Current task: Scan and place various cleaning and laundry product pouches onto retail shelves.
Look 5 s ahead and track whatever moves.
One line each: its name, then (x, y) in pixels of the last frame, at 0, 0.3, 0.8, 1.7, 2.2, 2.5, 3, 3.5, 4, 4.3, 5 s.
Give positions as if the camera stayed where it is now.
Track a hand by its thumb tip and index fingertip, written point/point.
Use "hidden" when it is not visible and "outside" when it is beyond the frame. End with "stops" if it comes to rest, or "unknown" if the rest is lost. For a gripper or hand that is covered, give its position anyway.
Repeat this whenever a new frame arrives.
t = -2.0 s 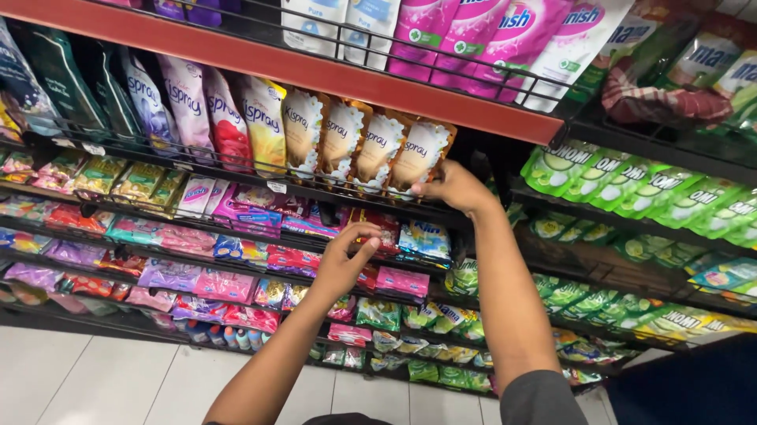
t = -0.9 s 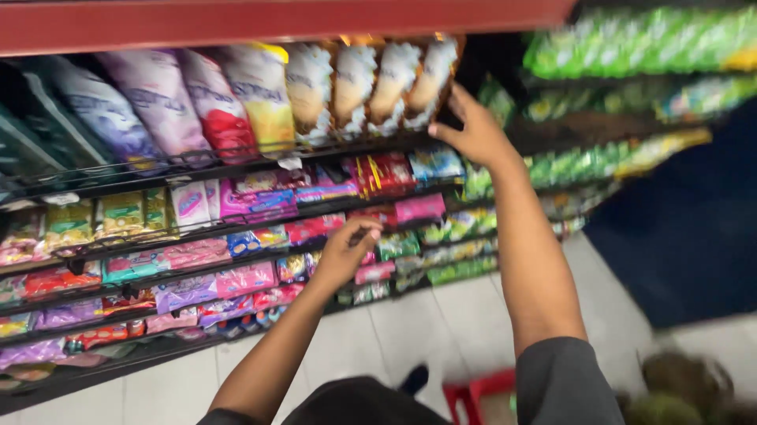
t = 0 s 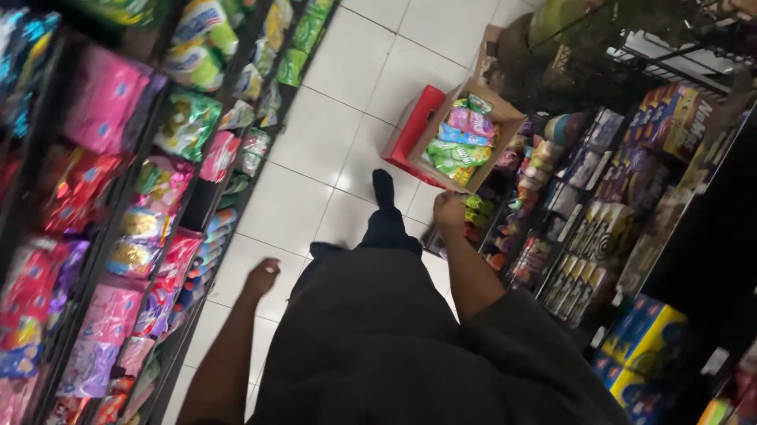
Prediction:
pink Rapika pouch: (471, 122) (471, 122) (474, 126) (449, 86) (378, 188) (307, 273) outside outside outside outside outside
black barcode scanner: outside outside outside outside outside outside outside outside outside outside (201, 414)
left hand: (283, 265)/(281, 257) (300, 210)/(299, 207) (332, 203)/(329, 199) (417, 135)/(438, 143) (402, 156)/(404, 141) (357, 194)/(358, 180) (185, 345)/(209, 294) (165, 384)/(165, 364) (157, 417)/(154, 390) outside/(131, 402) outside/(107, 410)
right hand: (437, 195)/(439, 196) (441, 176)/(442, 177) (453, 151)/(447, 154) (459, 132)/(459, 112) (403, 147)/(397, 130) (356, 178)/(360, 188) (245, 324)/(207, 311) (123, 370)/(108, 373) outside outside outside

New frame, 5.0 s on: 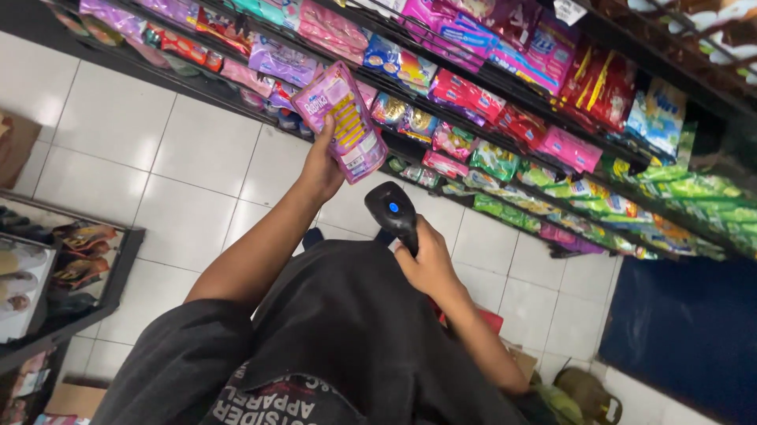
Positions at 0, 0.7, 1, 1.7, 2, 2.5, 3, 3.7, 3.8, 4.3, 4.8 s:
pink Rapika pouch: (341, 123) (350, 124) (352, 123) (383, 163) (385, 165) (383, 163) (371, 158) (536, 222) (579, 236) outside outside
black barcode scanner: (394, 213) (395, 214) (401, 206) (429, 197) (430, 194) (561, 77) (553, 47) stops
left hand: (326, 118)/(351, 112) (326, 120)/(357, 112) (324, 120)/(360, 109) (379, 127)/(401, 150) (375, 126)/(402, 146) (357, 143)/(401, 146) (352, 139)/(385, 146) (519, 217)/(526, 205) (559, 225)/(568, 212) (681, 199)/(685, 187) (667, 207)/(665, 197)
right hand: (401, 242)/(403, 222) (400, 244)/(404, 224) (407, 238)/(411, 219) (460, 188)/(428, 177) (461, 185)/(434, 173) (546, 100)/(579, 62) (485, 100)/(516, 80) (506, 241)/(515, 222) (549, 244)/(559, 227) outside outside

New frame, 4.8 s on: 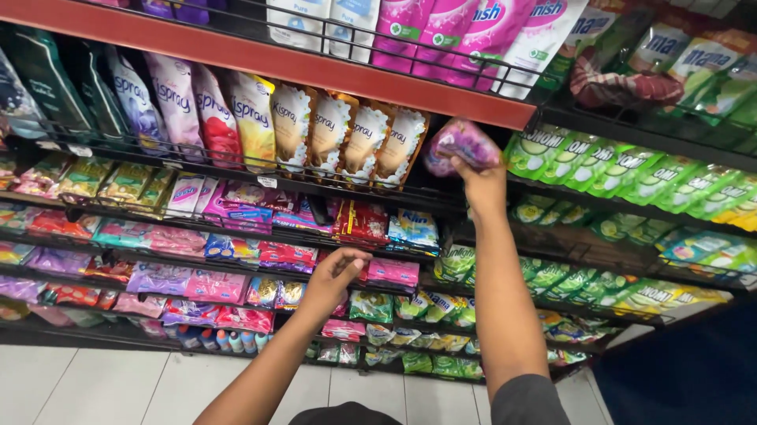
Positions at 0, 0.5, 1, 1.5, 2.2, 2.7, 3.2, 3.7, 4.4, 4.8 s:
pink Rapika pouch: (462, 149) (434, 153) (430, 157) (415, 164) hidden hidden hidden hidden hidden hidden
blue Rapika pouch: hidden hidden hidden hidden outside outside outside outside outside (340, 392)
left hand: (361, 263)/(367, 259) (357, 270)/(364, 267) (350, 279)/(358, 276) (330, 280)/(338, 280) (311, 401)/(309, 402) outside outside outside outside (342, 424)/(347, 420)
right hand: (450, 159)/(460, 138) (434, 156)/(432, 146) (420, 181)/(421, 167) (419, 191)/(422, 170) outside outside outside outside outside outside

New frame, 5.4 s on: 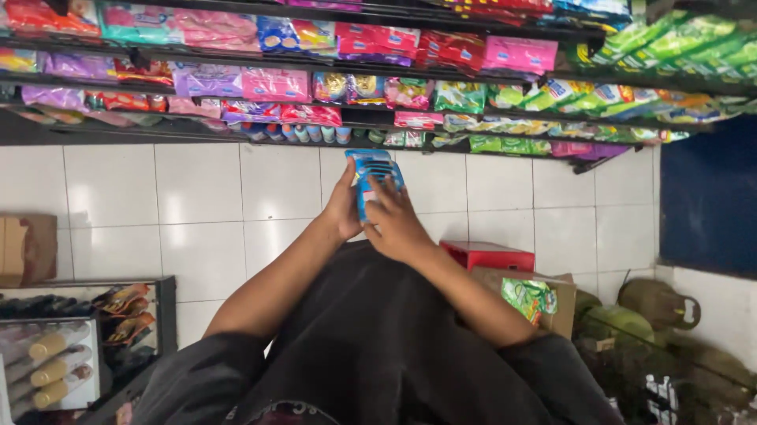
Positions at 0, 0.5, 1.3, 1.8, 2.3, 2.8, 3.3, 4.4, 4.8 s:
blue Rapika pouch: (375, 183) (347, 163) (246, 144) (217, 133) (234, 124) (245, 140) (252, 151) (615, 159) outside
black barcode scanner: outside outside (392, 109) (327, 184) (332, 189) outside outside stops
left hand: (351, 159)/(392, 176) (359, 171)/(364, 158) (276, 151)/(274, 129) (233, 138)/(240, 117) (236, 134)/(256, 112) (232, 139)/(263, 122) (228, 148)/(269, 130) (576, 144)/(576, 129) outside
right hand: (369, 223)/(373, 210) (414, 5)/outside (391, 157)/(390, 120) (335, 215)/(332, 182) (331, 223)/(335, 197) (404, 42)/(421, 35) outside (590, 180)/(592, 155) outside

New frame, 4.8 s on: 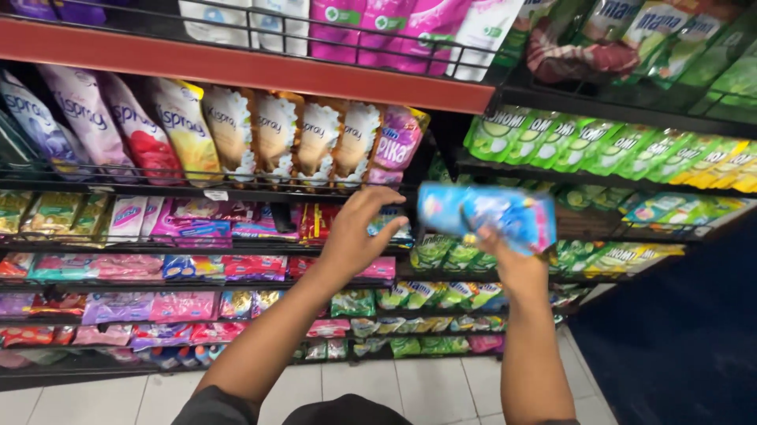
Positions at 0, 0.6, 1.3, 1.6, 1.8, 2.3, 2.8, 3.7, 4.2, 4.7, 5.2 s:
blue Rapika pouch: (487, 217) (453, 154) (427, 159) (423, 157) (420, 158) (429, 161) stops
red checkered cloth: (577, 59) (577, 59) (577, 59) (577, 59) (577, 59) (561, 63) (493, 194) (207, 211) (204, 207) hidden hidden
left hand: (405, 225)/(399, 202) (394, 234)/(391, 220) (363, 242)/(362, 231) (362, 244)/(361, 233) (364, 245)/(363, 234) (387, 237)/(386, 228) (415, 266)/(388, 223) (177, 197)/(155, 187) (231, 241)/(228, 223) (309, 423)/(314, 421) outside
right hand: (475, 233)/(484, 213) (448, 169)/(460, 152) (443, 140)/(444, 136) (439, 134)/(436, 130) (442, 137)/(442, 131) (590, 70)/(602, 51) (517, 232)/(527, 226) (283, 310)/(280, 304) (289, 386)/(292, 378) outside outside

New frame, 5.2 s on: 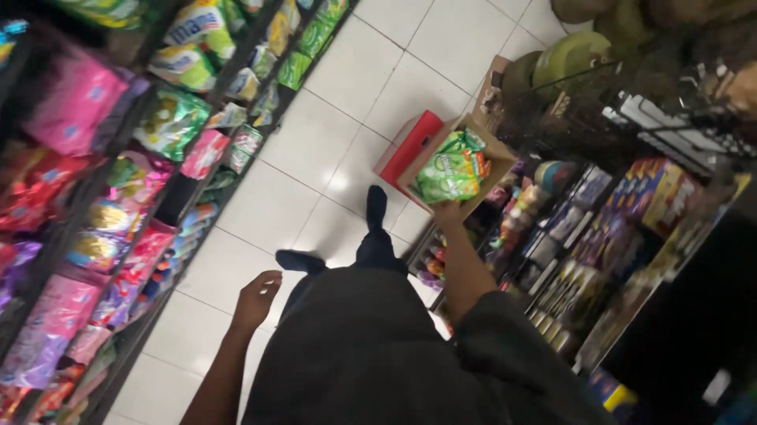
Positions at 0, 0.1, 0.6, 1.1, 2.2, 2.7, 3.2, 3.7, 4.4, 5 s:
green Ekonomi pouch: (446, 177) (446, 177) (428, 178) (434, 177) (248, 286) outside outside outside outside outside
black barcode scanner: hidden hidden hidden hidden hidden hidden outside outside (154, 376) (67, 344)
left hand: (281, 281)/(280, 273) (282, 282)/(282, 276) (282, 285)/(278, 277) (317, 241)/(315, 230) (271, 284)/(279, 272) (112, 386)/(161, 350) outside/(101, 400) outside outside outside
right hand: (434, 203)/(437, 206) (434, 193)/(434, 196) (437, 176)/(432, 176) (440, 170)/(440, 168) (257, 291)/(269, 288) outside outside outside outside outside

